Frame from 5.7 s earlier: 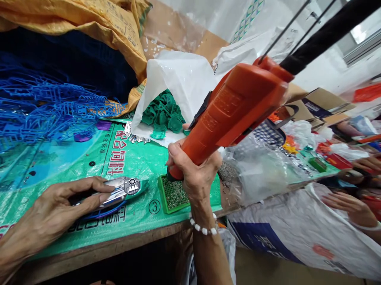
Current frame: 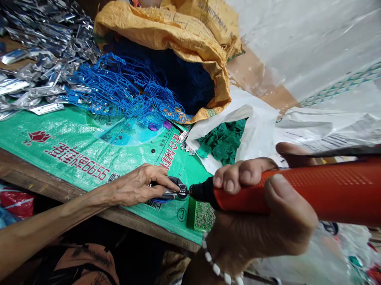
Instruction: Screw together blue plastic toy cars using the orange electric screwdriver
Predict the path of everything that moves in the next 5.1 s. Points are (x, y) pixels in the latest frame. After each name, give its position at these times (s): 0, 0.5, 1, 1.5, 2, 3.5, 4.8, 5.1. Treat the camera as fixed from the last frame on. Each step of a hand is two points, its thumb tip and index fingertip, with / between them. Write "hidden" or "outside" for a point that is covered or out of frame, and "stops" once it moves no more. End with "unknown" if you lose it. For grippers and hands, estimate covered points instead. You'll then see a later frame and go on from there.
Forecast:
orange electric screwdriver: (310, 190) (301, 188) (332, 196) (327, 194) (322, 196) (312, 194) (303, 194) (301, 192)
left hand: (167, 190)/(181, 191) (173, 184)/(175, 188) (168, 196)/(177, 187) (171, 192)/(170, 196) stops
right hand: (268, 176)/(271, 189) (244, 170)/(282, 150) (265, 174)/(286, 179) (260, 174)/(280, 158) (260, 174)/(284, 154) (265, 173)/(260, 187) (264, 173)/(272, 181) (258, 172)/(273, 172)

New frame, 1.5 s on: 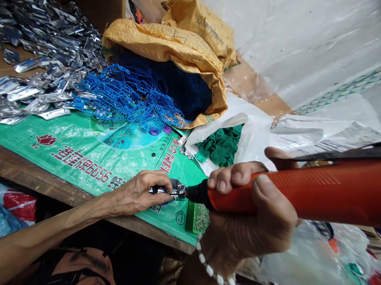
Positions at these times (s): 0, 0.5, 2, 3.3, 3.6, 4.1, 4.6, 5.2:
orange electric screwdriver: (304, 192) (301, 195) (292, 192) (285, 193) (284, 191) (280, 192) (273, 190) (270, 193)
left hand: (171, 195)/(170, 198) (170, 195)/(169, 198) (170, 195)/(170, 197) (169, 195)/(170, 199) (170, 195)/(171, 200) (168, 196)/(174, 188) (167, 197)/(174, 190) (170, 199)/(174, 193)
right hand: (250, 176)/(267, 162) (250, 176)/(271, 158) (255, 175)/(251, 188) (254, 175)/(260, 182) (249, 175)/(261, 174) (246, 174)/(262, 171) (241, 172)/(247, 178) (229, 173)/(252, 155)

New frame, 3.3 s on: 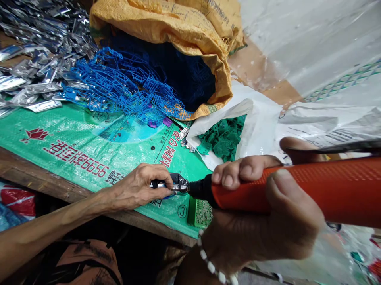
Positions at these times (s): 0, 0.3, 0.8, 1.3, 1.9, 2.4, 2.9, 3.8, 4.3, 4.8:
orange electric screwdriver: (310, 188) (308, 187) (305, 188) (300, 185) (296, 189) (292, 196) (314, 196) (300, 191) (298, 195) (300, 191)
left hand: (170, 189)/(170, 193) (170, 190)/(171, 194) (168, 190)/(175, 182) (168, 191)/(174, 184) (170, 193)/(175, 187) (167, 191)/(173, 188) (171, 192)/(178, 186) stops
right hand: (266, 167)/(275, 175) (261, 167)/(276, 166) (256, 166)/(278, 163) (251, 164)/(259, 170) (235, 165)/(265, 143) (214, 177)/(256, 155) (269, 172)/(325, 141) (235, 170)/(245, 166) (236, 169)/(263, 155) unknown

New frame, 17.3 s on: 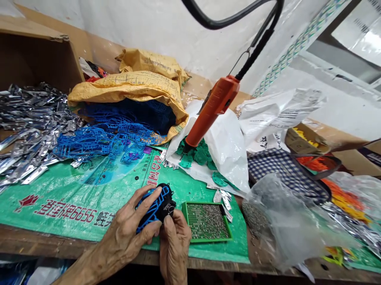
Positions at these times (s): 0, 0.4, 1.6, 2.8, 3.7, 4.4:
blue plastic car frame: (151, 208) (157, 213) (153, 210) (154, 213) (141, 213) (143, 213)
black toy car chassis: (163, 209) (166, 214) (157, 213) (157, 216) (144, 217) (145, 221)
green plastic car hood: (185, 164) (185, 164) (185, 164) (186, 169) (166, 193) (150, 210)
left hand: (154, 217)/(161, 191) (162, 226)/(165, 192) (150, 221)/(157, 193) (151, 225)/(153, 198) (137, 226)/(141, 200) (143, 232)/(147, 199)
right hand: (168, 217)/(161, 218) (171, 220)/(168, 218) (157, 209)/(162, 198) (187, 171)/(189, 170) (169, 204)/(164, 191) (151, 230)/(147, 199)

